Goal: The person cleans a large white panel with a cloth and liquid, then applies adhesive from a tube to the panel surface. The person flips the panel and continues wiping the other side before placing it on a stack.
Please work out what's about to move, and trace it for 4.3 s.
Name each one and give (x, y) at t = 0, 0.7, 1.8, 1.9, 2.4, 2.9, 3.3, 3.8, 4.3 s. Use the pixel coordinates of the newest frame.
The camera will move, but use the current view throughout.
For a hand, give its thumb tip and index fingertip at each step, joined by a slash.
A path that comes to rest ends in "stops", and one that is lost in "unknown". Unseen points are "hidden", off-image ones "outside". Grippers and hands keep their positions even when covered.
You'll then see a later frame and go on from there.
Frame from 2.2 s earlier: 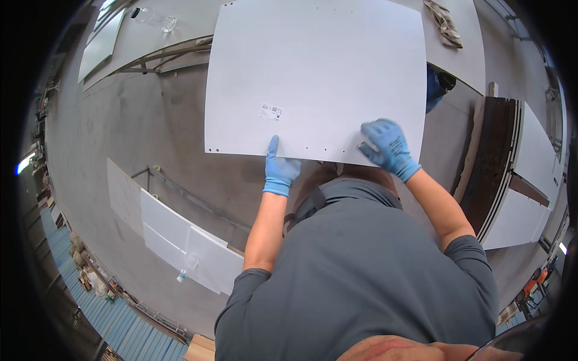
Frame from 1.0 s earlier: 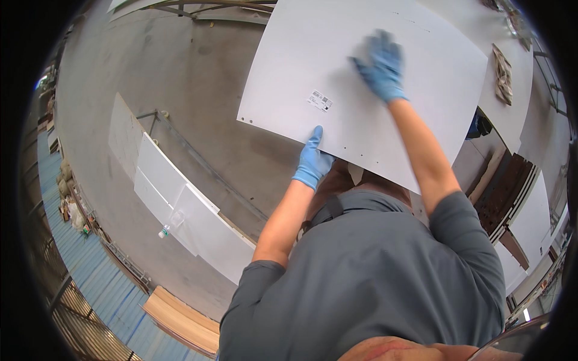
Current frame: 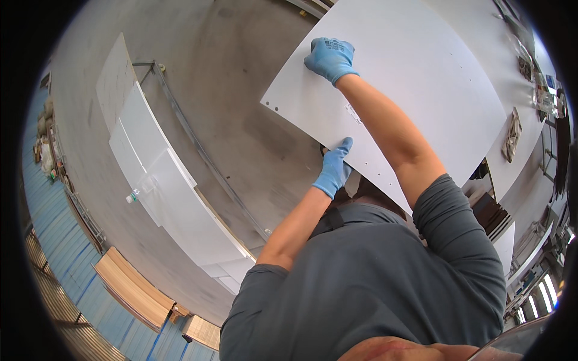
large white notched panel: (390, 90) (388, 92) (389, 87) (394, 90) (401, 98) (395, 97) (390, 100) (386, 97) (386, 95)
left hand: (347, 139)/(349, 138) (352, 139)/(351, 139) (345, 145)/(348, 140) (343, 142)/(348, 137) (336, 134)/(344, 135) (321, 125)/(334, 129) (316, 127)/(330, 130) (309, 128)/(331, 128) (307, 126)/(327, 127)
right hand: (319, 58)/(315, 56) (314, 57)/(315, 53) (320, 119)/(318, 101) (368, 128)/(371, 105) (466, 182)/(472, 186) (504, 120)/(513, 118) (463, 158)/(475, 153) (504, 143)/(515, 144) (507, 119)/(510, 111)

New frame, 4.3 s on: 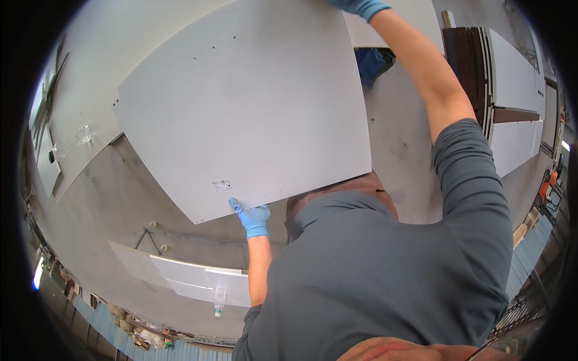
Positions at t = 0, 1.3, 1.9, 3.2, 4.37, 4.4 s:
crumpled beige cloth: hidden (219, 134) (420, 149) outside stops
left hand: (232, 199)/(244, 182) (226, 195)/(240, 181) (227, 195)/(241, 180) (259, 193)/(255, 181) stops
right hand: outside (253, 135)/(238, 136) (419, 160)/(418, 158) outside outside/(274, 1) outside/(286, 1)

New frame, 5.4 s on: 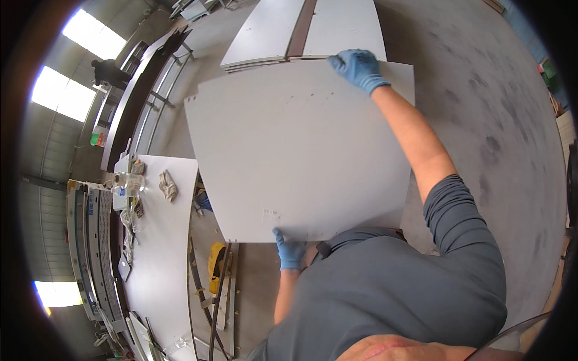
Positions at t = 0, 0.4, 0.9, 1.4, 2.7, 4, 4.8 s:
large white notched panel: (305, 149) (367, 102) (413, 65) (440, 48) (416, 2) outside outside
left hand: (275, 231)/(290, 221) (333, 173)/(337, 167) (360, 94)/(374, 107) (409, 68)/(414, 79) (402, 22)/(411, 29) (397, 6)/(398, 8) (392, 5)/(392, 9)
right hand: (328, 59)/(342, 64) (412, 38)/(418, 44) (467, 42)/(472, 50) (477, 35)/(482, 43) outside outside outside

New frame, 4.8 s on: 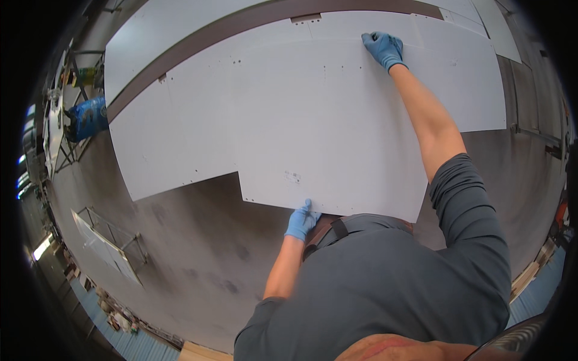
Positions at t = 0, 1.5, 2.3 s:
large white notched panel: (330, 125) (340, 86) (337, 85)
left hand: (309, 200)/(311, 194) (331, 161)/(331, 161) (330, 157)/(330, 158)
right hand: (364, 36)/(371, 42) (351, 20)/(350, 21) (375, 68)/(382, 54)

